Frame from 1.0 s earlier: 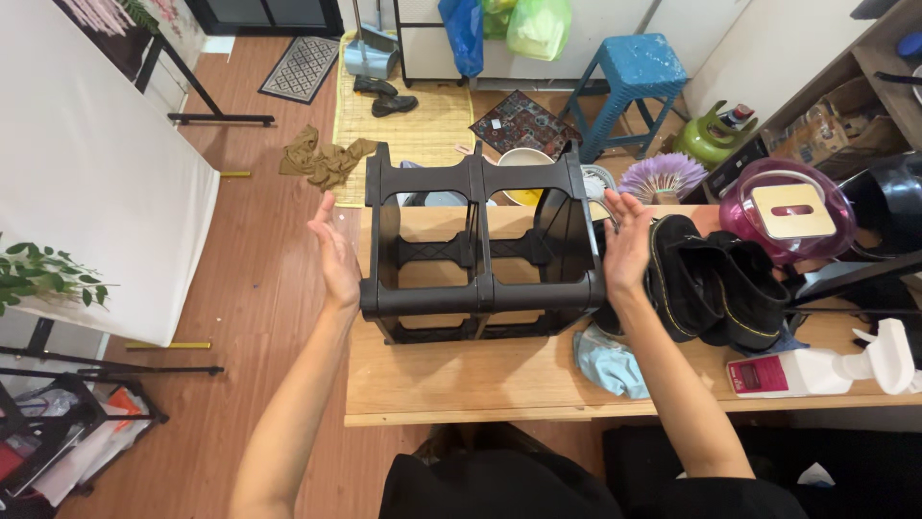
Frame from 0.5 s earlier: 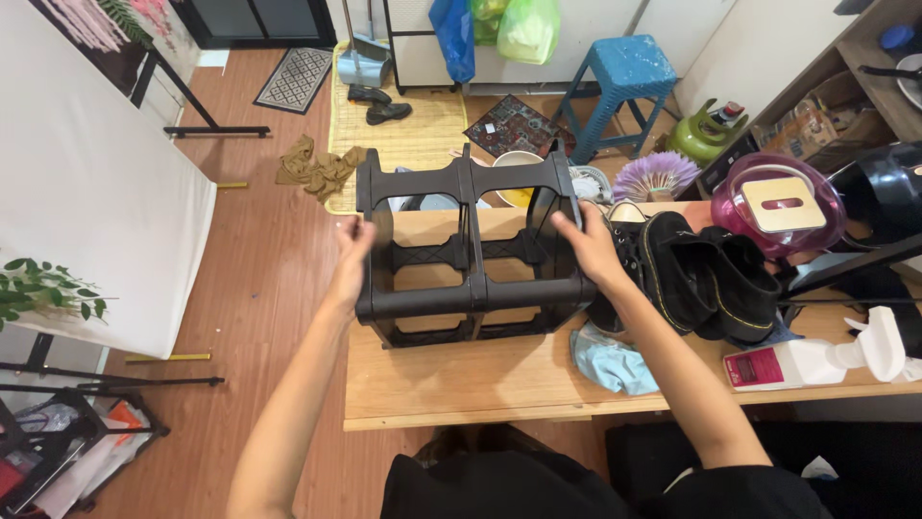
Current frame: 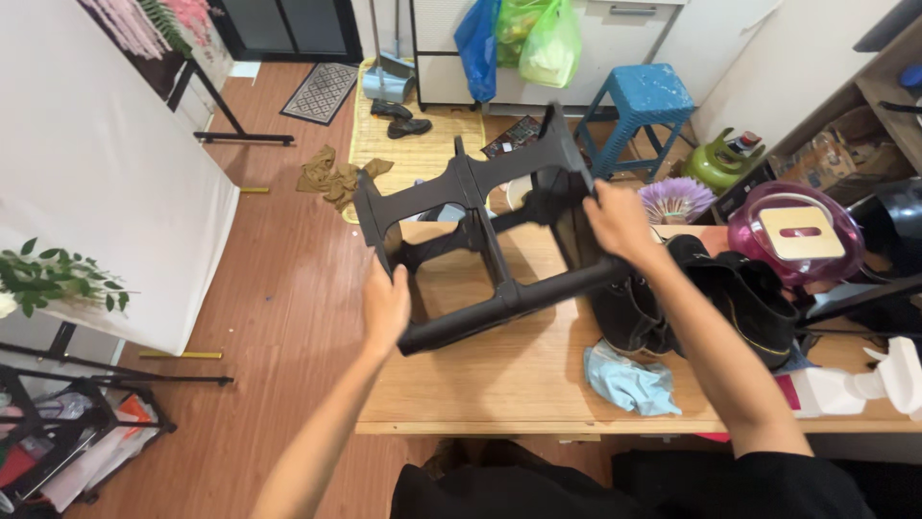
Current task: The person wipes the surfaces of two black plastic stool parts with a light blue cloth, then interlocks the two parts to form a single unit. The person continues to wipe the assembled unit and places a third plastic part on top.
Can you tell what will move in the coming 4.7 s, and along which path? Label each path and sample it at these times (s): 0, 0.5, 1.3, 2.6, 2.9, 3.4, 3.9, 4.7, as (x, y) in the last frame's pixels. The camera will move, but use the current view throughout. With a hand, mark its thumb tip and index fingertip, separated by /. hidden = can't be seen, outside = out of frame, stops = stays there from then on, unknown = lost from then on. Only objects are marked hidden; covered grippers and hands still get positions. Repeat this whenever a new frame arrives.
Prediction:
black plastic tiered rack: (490, 238) (478, 222) (475, 236) (472, 235) (479, 256) (457, 242) (456, 234) (459, 232)
left hand: (401, 268)/(390, 245) (489, 338)/(461, 325) (424, 141)/(424, 119) (411, 170)/(384, 169) (410, 193)/(401, 197) (373, 206)/(364, 213) (402, 179)/(380, 143) (377, 120)/(375, 121)
right hand: (586, 199)/(593, 194) (507, 214)/(491, 176) (506, 237)/(516, 198) (572, 165)/(591, 150) (564, 242)/(590, 218) (526, 179)/(529, 156) (501, 214)/(528, 176) (518, 171)/(535, 156)

